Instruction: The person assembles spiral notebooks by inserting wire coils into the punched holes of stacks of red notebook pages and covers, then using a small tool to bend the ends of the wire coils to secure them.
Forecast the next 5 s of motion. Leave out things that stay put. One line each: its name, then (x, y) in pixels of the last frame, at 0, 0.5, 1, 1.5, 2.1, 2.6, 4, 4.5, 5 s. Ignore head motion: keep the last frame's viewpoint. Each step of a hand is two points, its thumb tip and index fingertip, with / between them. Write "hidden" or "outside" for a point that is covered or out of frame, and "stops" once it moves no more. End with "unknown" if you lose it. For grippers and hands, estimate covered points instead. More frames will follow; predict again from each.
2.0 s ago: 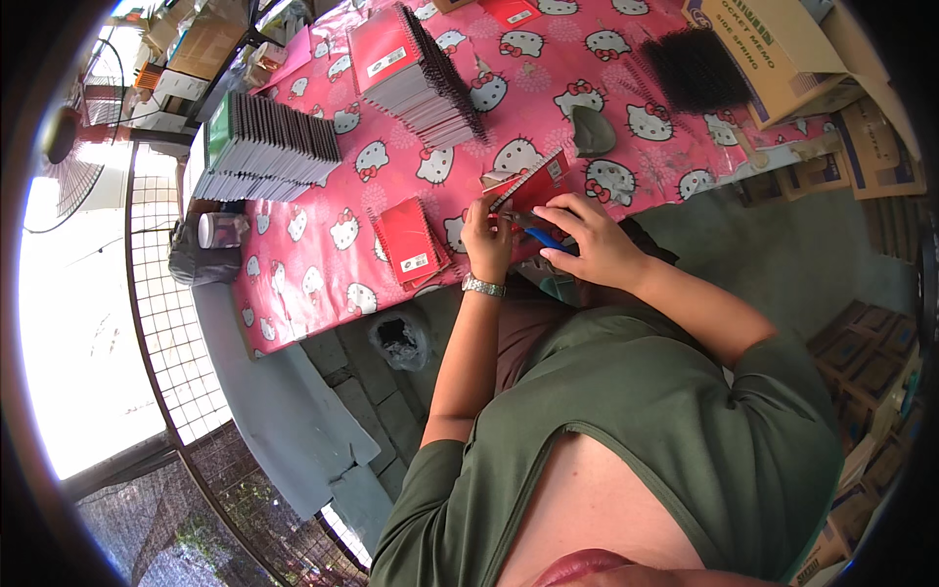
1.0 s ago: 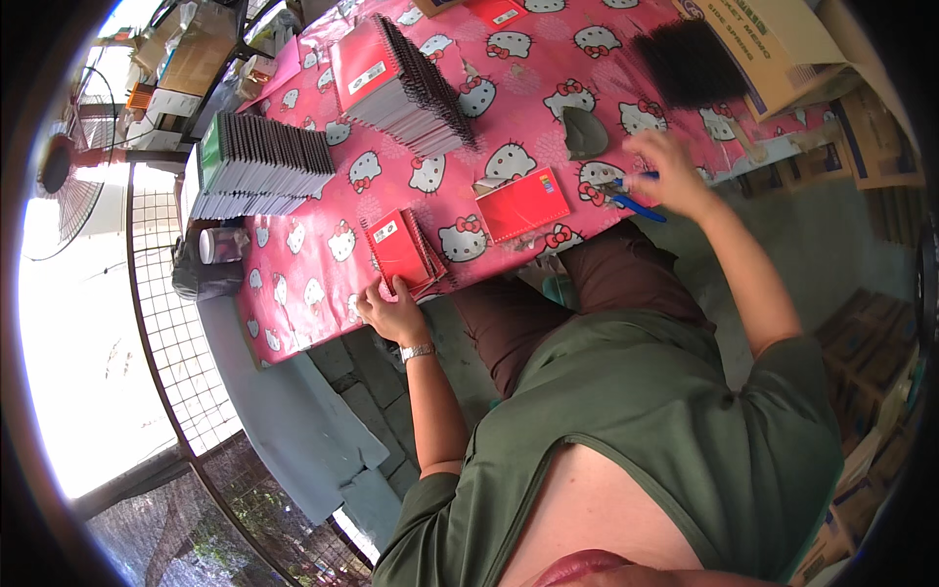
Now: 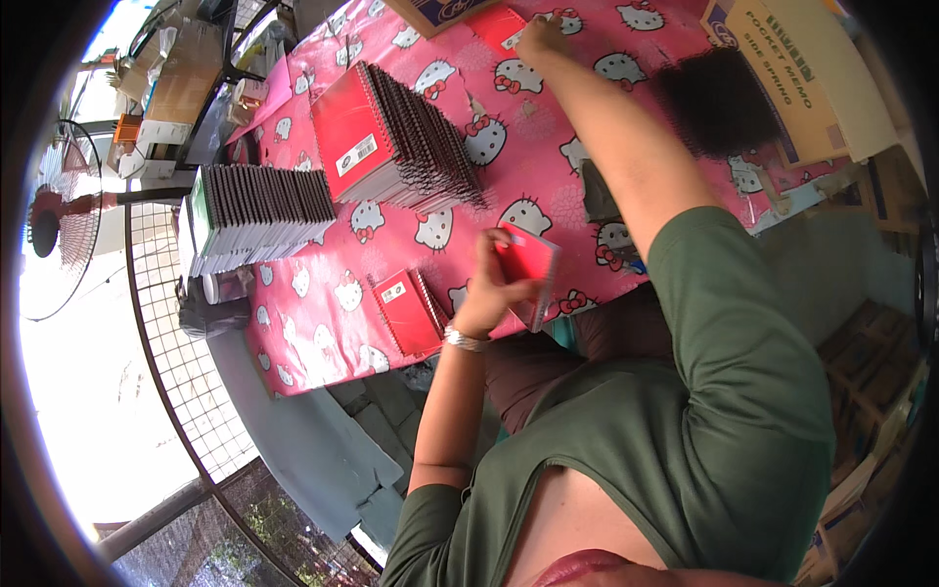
red spiral notebook: (525, 270) (518, 293) (532, 299) (539, 285) (537, 285) (541, 285) (525, 287) (524, 288) (522, 278)
gray stone: (597, 191) (597, 191) (597, 191) (597, 191) (597, 191) (597, 191) (556, 264) (543, 285) (536, 252)
black wire coil: (600, 139) (532, 226) (553, 276) (549, 271) (545, 279) (545, 280) (528, 278) (530, 279) (524, 266)
left hand: (523, 285)/(508, 241) (453, 272)/(525, 245) (517, 285)/(525, 266) (533, 276)/(528, 256) (533, 282)/(529, 267) (536, 282)/(529, 271) (518, 284)/(514, 271) (523, 285)/(510, 268) (502, 274)/(494, 263)
right hand: (509, 42)/(525, 32) (533, 247)/(535, 230) (558, 281)/(555, 265) (559, 291)/(570, 241) (560, 276)/(548, 262) (562, 278)/(550, 274) (574, 268)/(548, 252) (559, 291)/(534, 276) (543, 262)/(527, 239)

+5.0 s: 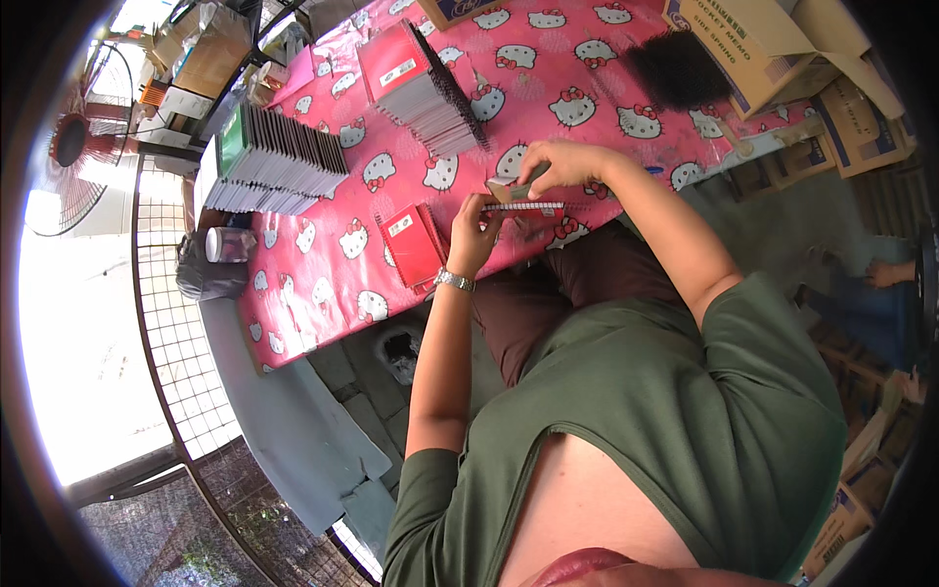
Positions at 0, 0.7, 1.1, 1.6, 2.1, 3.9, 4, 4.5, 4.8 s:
blue-handled pliers: hidden (587, 223) (528, 235) (521, 235) (529, 234) (570, 184) stops
red spiral notebook: (521, 213) (510, 195) (518, 194) (513, 194) (512, 196) hidden hidden hidden hidden
small pile of red notebooks: (421, 251) (421, 251) (421, 251) (421, 251) (421, 251) (666, 170) (672, 175) (644, 148) (389, 17)
gray stone: (534, 179) (588, 121) stops
black wire coil: (522, 205) (502, 189) (507, 192) (506, 190) (505, 191) hidden hidden hidden hidden
left hand: (502, 213)/(495, 202) (486, 216)/(477, 206) (487, 222)/(483, 213) (485, 229)/(481, 217) (487, 231)/(485, 220) (636, 187)/(650, 143) (646, 188)/(658, 146) (629, 160)/(635, 122) (361, 24)/(365, 21)
right hand: (540, 192)/(526, 176) (585, 238)/(569, 198) (530, 255)/(514, 218) (530, 248)/(512, 218) (525, 256)/(518, 222) (647, 198)/(681, 163) (649, 197)/(692, 166) (643, 176)/(664, 121) (398, 13)/outside

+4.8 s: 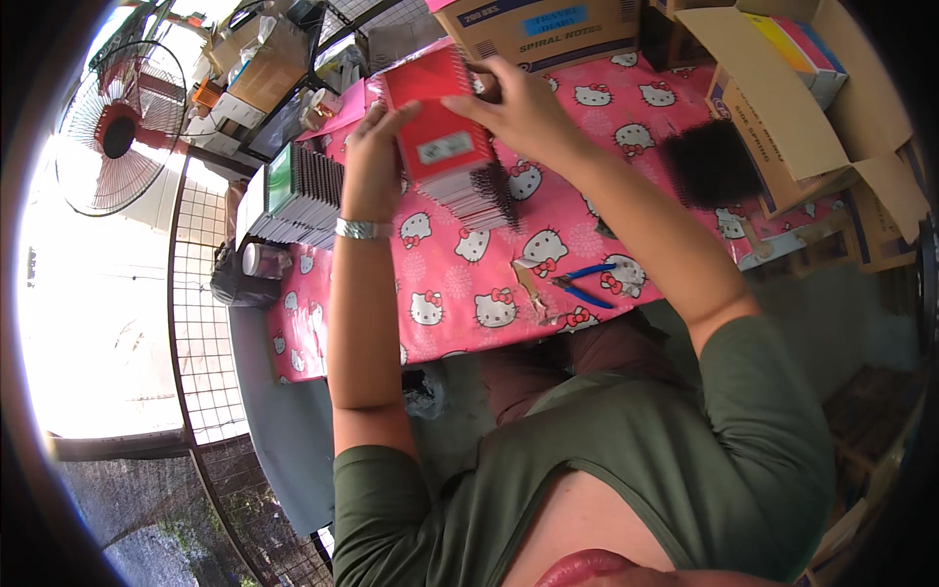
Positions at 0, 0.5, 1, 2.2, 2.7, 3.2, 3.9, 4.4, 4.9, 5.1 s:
blue-handled pliers: (581, 283) (581, 283) hidden (574, 294) (526, 280) (468, 308) (424, 318) (427, 311) (394, 315) (396, 315)
tall stack of red spiral notebooks: (469, 191) (469, 191) (446, 156) (413, 299) (409, 290) stops
left hand: (412, 107)/(417, 99) (405, 123)/(413, 126) (437, 193)/(462, 184) (364, 309)/(359, 281) (443, 328)/(420, 342) (431, 320)/(421, 337) (409, 326)/(408, 340) (397, 336)/(406, 341) (374, 343)/(395, 343) (353, 369)/(375, 364)
right hand: (447, 106)/(475, 70) (425, 104)/(465, 101) (493, 155)/(475, 165) (588, 299)/(583, 260) (519, 268)/(523, 243) (476, 293)/(476, 262) (439, 275)/(426, 261) (446, 287)/(435, 265) (410, 298)/(394, 284) (414, 300)/(393, 286)

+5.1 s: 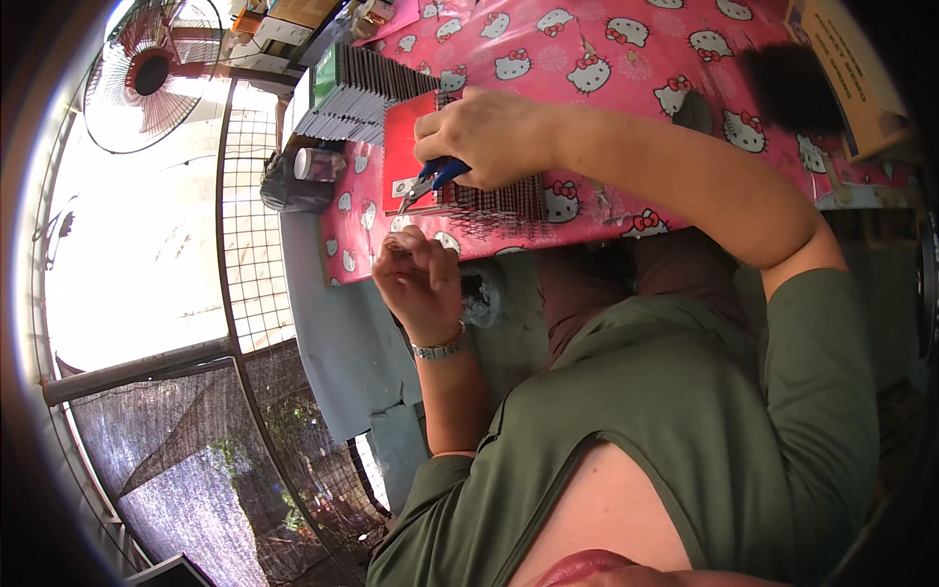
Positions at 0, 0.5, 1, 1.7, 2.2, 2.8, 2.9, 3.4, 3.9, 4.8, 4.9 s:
blue-handled pliers: (427, 179) (474, 173) (483, 169) (491, 176) (495, 179) (501, 184) (498, 190) (502, 192) (506, 192) (515, 186) (511, 194)
bunch of black wire clippings: hidden hidden (444, 241) (452, 238) (457, 242) (462, 238) (454, 229) (459, 229) (464, 229) (471, 228) (473, 229)
left hand: (386, 253)/(409, 246) (452, 216)/(448, 223) (414, 225)/(441, 223) (444, 224)/(448, 224) (452, 225)/(457, 229) (455, 225)/(457, 223) (463, 224)/(465, 223) (474, 224)/(470, 224) (477, 225)/(474, 224) (480, 223)/(476, 222) (488, 224)/(483, 222)
right hand: (459, 179)/(436, 165) (497, 152)/(472, 142) (499, 143)/(490, 137) (507, 148)/(496, 142) (507, 152)/(510, 147) (507, 159)/(508, 154) (503, 168)/(508, 165) (512, 168)/(516, 164) (516, 171)/(519, 167) (521, 163)/(526, 159) (521, 175)/(527, 169)

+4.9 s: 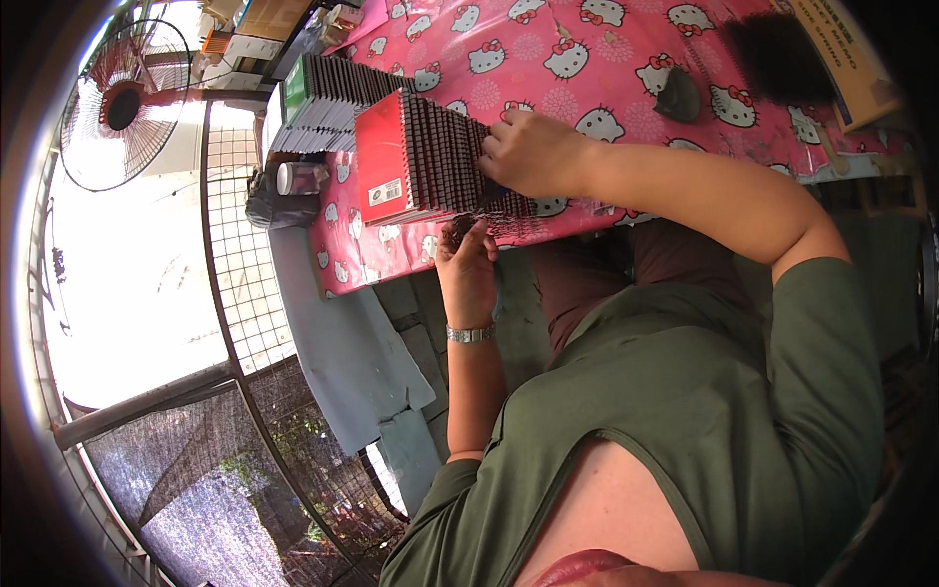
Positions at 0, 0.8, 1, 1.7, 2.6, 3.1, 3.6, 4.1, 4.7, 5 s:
blue-handled pliers: (496, 191) (505, 191) (512, 184) (510, 193) (518, 196) (519, 197) (523, 196) (524, 201) (527, 197) hidden
bunch of black wire clippings: (459, 230) (461, 235) (466, 230) (474, 230) (482, 228) (481, 230) (484, 229) (487, 231) (488, 232) (495, 231)
left hand: (474, 224)/(470, 222) (480, 225)/(475, 225) (473, 228)/(469, 227) (496, 224)/(494, 222) (510, 222)/(503, 224) (506, 222)/(501, 223) (510, 224)/(503, 224) (511, 225)/(502, 226) (509, 227)/(499, 224) (516, 228)/(506, 226)
right hand: (505, 170)/(511, 163) (522, 173)/(529, 170) (519, 162)/(517, 155) (533, 179)/(537, 174) (535, 182)/(536, 175) (539, 183)/(539, 180) (542, 183)/(542, 178) (541, 187)/(544, 185) (545, 183)/(549, 181) (538, 185)/(541, 180)

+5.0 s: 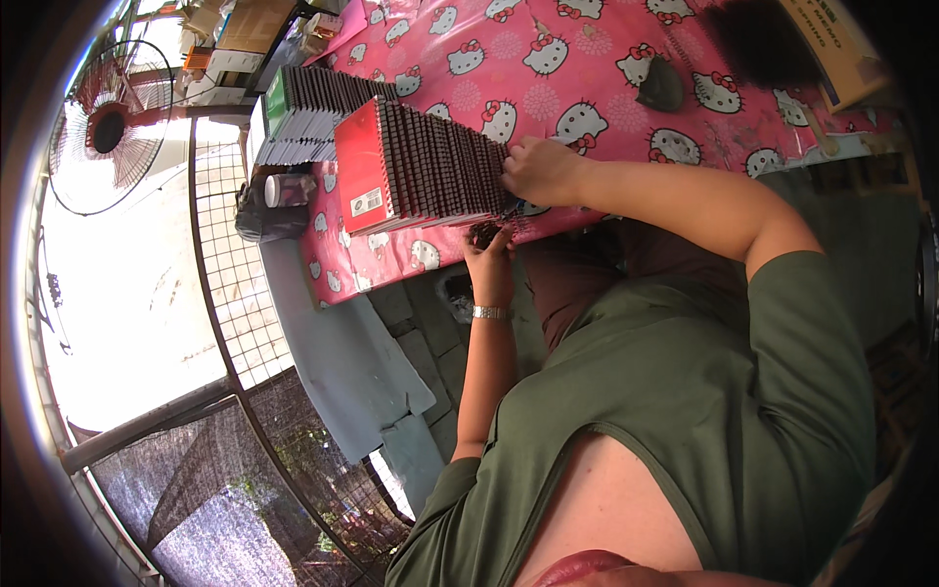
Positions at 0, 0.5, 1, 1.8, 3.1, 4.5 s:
blue-handled pliers: hidden hidden hidden (527, 191) (535, 197) (510, 150)
bunch of black wire clippings: (483, 233) (485, 234) (491, 233) (492, 234) (515, 228) hidden
left hand: (503, 229)/(494, 227) (506, 227)/(497, 229) (518, 226)/(497, 225) (511, 227)/(502, 228) (530, 222)/(508, 220) (312, 203)/(310, 190)
right hand: (523, 185)/(525, 179) (527, 186)/(532, 183) (530, 186)/(533, 184) (532, 174)/(533, 171) (552, 186)/(554, 182) (521, 171)/(511, 136)

